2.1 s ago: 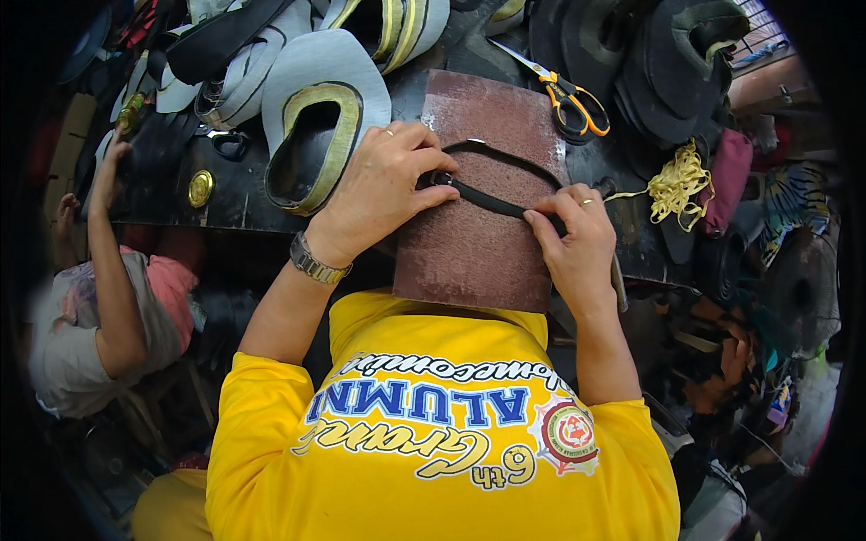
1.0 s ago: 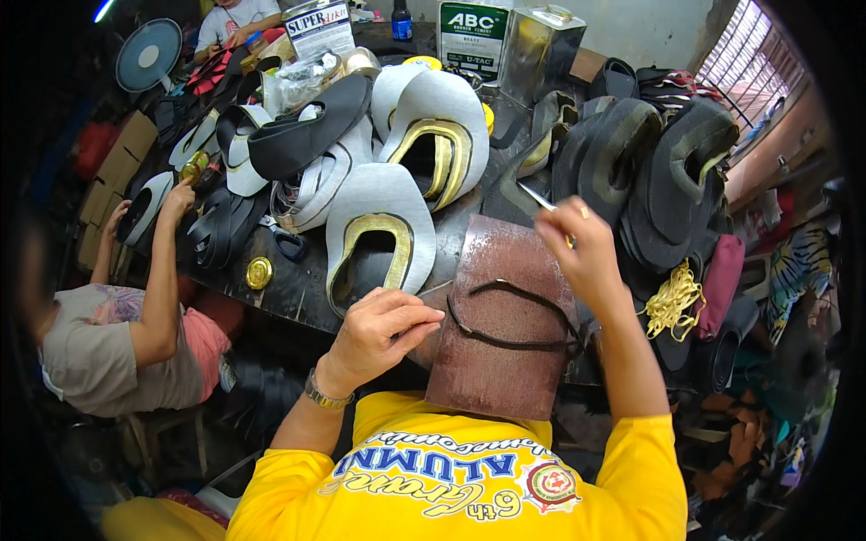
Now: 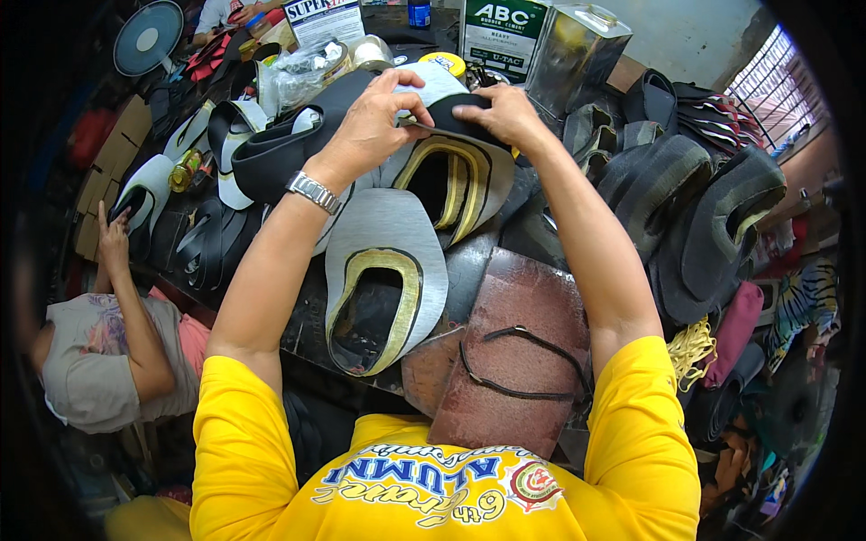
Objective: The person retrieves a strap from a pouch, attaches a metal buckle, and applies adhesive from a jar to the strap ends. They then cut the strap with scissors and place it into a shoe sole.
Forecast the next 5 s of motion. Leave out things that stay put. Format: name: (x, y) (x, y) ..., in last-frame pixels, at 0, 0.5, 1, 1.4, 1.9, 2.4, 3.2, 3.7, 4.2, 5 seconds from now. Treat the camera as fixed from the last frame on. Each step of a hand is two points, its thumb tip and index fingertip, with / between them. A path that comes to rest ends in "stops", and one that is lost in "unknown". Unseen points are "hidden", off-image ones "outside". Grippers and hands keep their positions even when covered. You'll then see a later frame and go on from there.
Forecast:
stack of gray shoe uppers with yellow glued rims: (449, 151) (471, 196) (480, 203) (468, 186) (480, 208) (491, 187) (478, 165) stops
black shoe uppers: (287, 146) (287, 146) (287, 146) (287, 146) (316, 123) (303, 107) (317, 138) (350, 143) (326, 135) (364, 150)
stack of gray shoe uppers with black lines: (318, 202) (318, 202) (318, 202) (318, 202) (318, 202) (318, 202) (318, 202) (303, 205) (297, 204) (352, 295)
left hand: (417, 133)/(426, 111) (412, 187)/(430, 171) (418, 207)/(438, 189) (423, 205)/(437, 159) (312, 167)/(289, 144) (298, 147)/(273, 133) (337, 264)/(259, 226) (348, 261)/(320, 227) (339, 249)/(293, 192) (440, 454)/(456, 453)
right hand: (459, 113)/(469, 98) (459, 154)/(461, 155) (436, 115)/(440, 104) (415, 104)/(421, 90) (388, 190)/(382, 166) (390, 205)/(389, 192) (291, 191)/(287, 123) (367, 212)/(365, 185) (315, 169)/(311, 110) (633, 455)/(640, 437)

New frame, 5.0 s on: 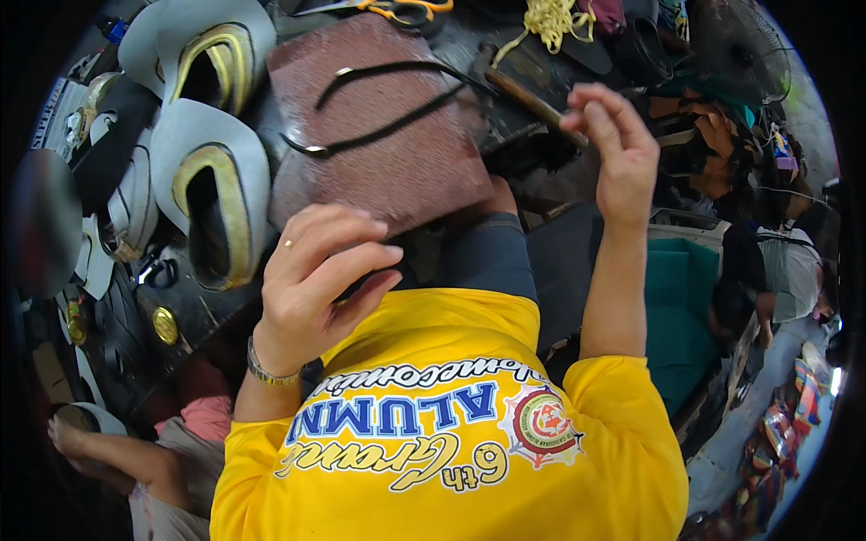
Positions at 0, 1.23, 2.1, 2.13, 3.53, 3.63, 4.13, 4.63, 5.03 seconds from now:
Cheez Whiz glass jar of adhesive: hidden hidden hidden hidden hidden hidden (669, 146) (414, 94) (482, 257)
yellow jar lid: hidden hidden hidden hidden hidden hidden hidden (462, 69) (520, 221)
left hand: (382, 275)/(382, 252) (487, 134)/(541, 95) (488, 148)/(526, 93) (487, 149)/(527, 95) (507, 157)/(552, 112) (525, 146)/(563, 118) (465, 72)/(472, 12) (444, 142)/(393, 64) (512, 300)/(504, 209)
right hand: (590, 107)/(578, 86) (447, 140)/(459, 148) (474, 162)/(467, 172) (470, 161)/(465, 170) (485, 162)/(498, 173) (496, 155)/(510, 164) (691, 145)/(687, 138) (417, 65)/(408, 21) (495, 251)/(461, 197)

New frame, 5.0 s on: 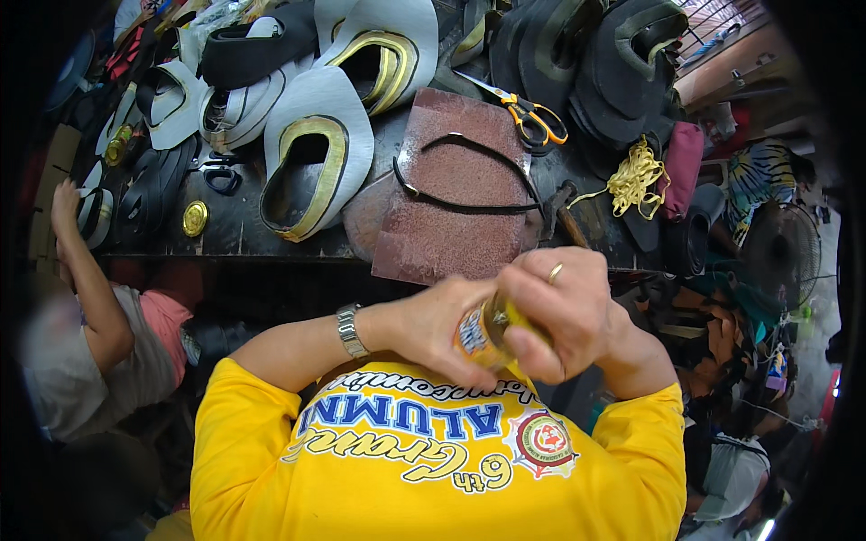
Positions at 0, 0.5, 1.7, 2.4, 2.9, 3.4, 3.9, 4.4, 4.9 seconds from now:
Cheez Whiz glass jar of adhesive: (487, 333) (456, 236) (428, 162) (419, 164) (402, 148) (515, 110) (595, 150) (587, 153) (587, 153)
yellow jar lid: (525, 325) (696, 157) (544, 177) stops
left hand: (488, 377)/(518, 311) (447, 306)/(480, 237) (401, 176)/(436, 117) (380, 178)/(422, 119) (395, 188)/(394, 117) (507, 163)/(495, 85) (587, 180)/(576, 141) (524, 139)/(527, 106) (458, 255)/(464, 248)
right hand: (502, 331)/(502, 284) (711, 150)/(679, 117) (439, 234)/(456, 207) (416, 239)/(421, 201) (465, 222)/(462, 163) (657, 225)/(701, 200) (571, 252)/(635, 231) (557, 239)/(612, 204) (522, 224)/(540, 173)

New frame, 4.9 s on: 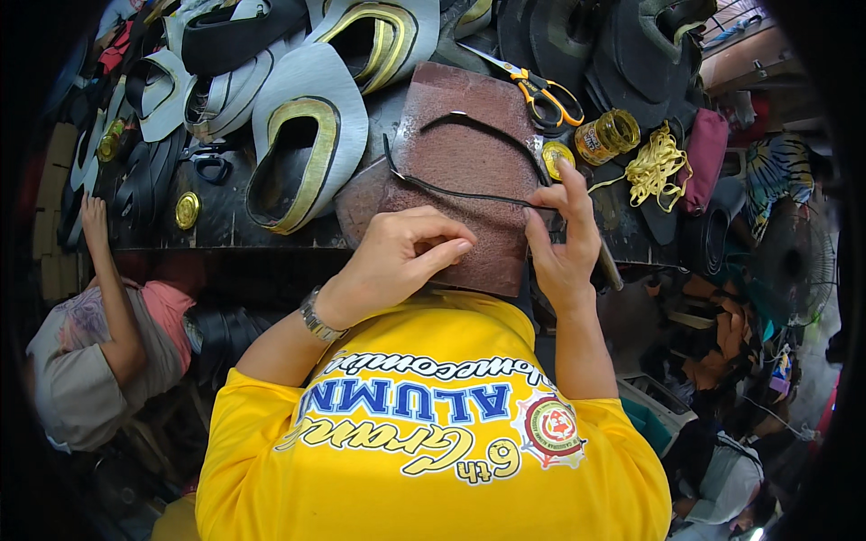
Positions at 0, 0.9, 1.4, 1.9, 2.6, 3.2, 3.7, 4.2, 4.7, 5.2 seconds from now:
black strap with metal buckle: (460, 193) (456, 194) (447, 187) (444, 183) (430, 174) (437, 169) (438, 171) (432, 165) (425, 159) (440, 163)
left hand: (460, 247)/(467, 239) (448, 179)/(456, 179) (454, 188)/(464, 185) (435, 173)/(456, 182) (441, 183)/(461, 171) (447, 189)/(466, 178) (447, 186)/(467, 179) (439, 178)/(461, 174) (434, 171)/(453, 169) (447, 175)/(463, 171)
right hand: (531, 213)/(553, 160) (502, 240)/(563, 174) (505, 228)/(557, 169) (507, 222)/(552, 166) (480, 249)/(538, 177) (488, 228)/(469, 218) (482, 235)/(462, 216) (474, 243)/(455, 231) (468, 269)/(447, 260) (495, 232)/(467, 211)

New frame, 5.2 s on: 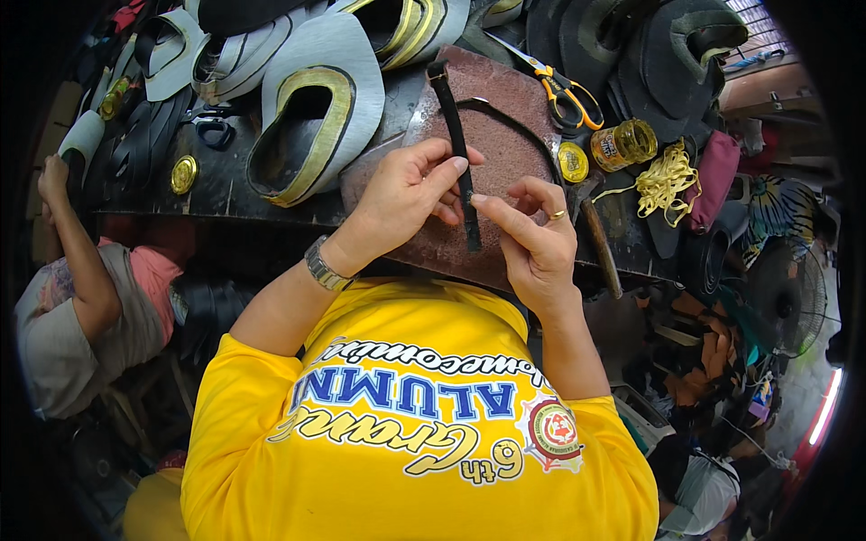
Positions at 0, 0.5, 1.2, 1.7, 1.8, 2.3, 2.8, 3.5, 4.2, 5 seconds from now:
black strap with metal buckle: (459, 149) (456, 146) (446, 134) (445, 136) (445, 134) (440, 149) (449, 141) (460, 69) stops
Cheez Whiz glass jar of adhesive: (622, 145) (622, 145) (622, 145) (622, 145) (622, 145) (622, 145) (624, 145) (548, 186) (513, 189) (515, 187)
left hand: (463, 162)/(478, 161) (461, 164)/(477, 161) (452, 148)/(468, 148) (446, 146)/(463, 144) (448, 146)/(463, 144) (442, 157)/(430, 146) (445, 157)/(429, 119) (513, 203)/(565, 132) (474, 189)/(535, 155) (468, 175)/(538, 154)
right hand: (504, 226)/(480, 201) (505, 240)/(478, 230) (503, 244)/(475, 228) (677, 143)/(662, 137) (667, 132)/(656, 131) (669, 136)/(667, 123) (614, 146)/(678, 119) (513, 223)/(667, 163) (529, 237)/(535, 233) (502, 234)/(513, 234)

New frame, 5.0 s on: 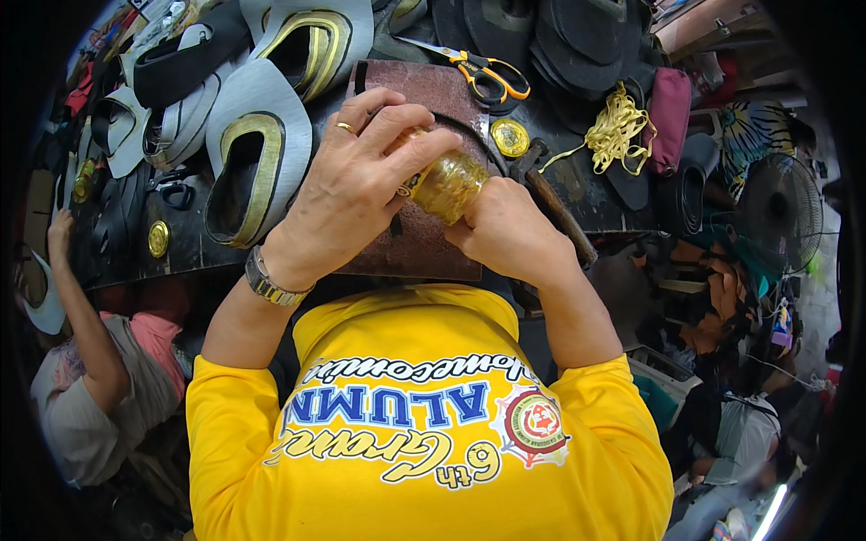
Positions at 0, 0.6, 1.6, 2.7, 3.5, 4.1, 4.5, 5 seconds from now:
black strap with metal buckle: (360, 78) (360, 78) (360, 78) (360, 78) (380, 143) (381, 148) (386, 111) (386, 111)
black strap with metal buckle: (464, 128) (464, 128) (464, 128) (455, 132) (487, 137) (409, 148) (427, 127) (397, 251)
Cheez Whiz glass jar of adhesive: (438, 177) (416, 142) (586, 128) (575, 129) stops
left hand: (397, 178)/(451, 139) (394, 166)/(414, 102) (360, 126)/(359, 96) (415, 140)/(414, 127) (389, 130)/(379, 116) (381, 148)/(377, 131) (423, 173)/(423, 153) (416, 231)/(432, 220)
right hand: (450, 226)/(462, 223) (495, 230)/(480, 163) (584, 122)/(651, 86) (504, 171)/(533, 113) (544, 182)/(577, 137) (456, 207)/(493, 138) (478, 212)/(536, 139) (479, 215)/(549, 171)

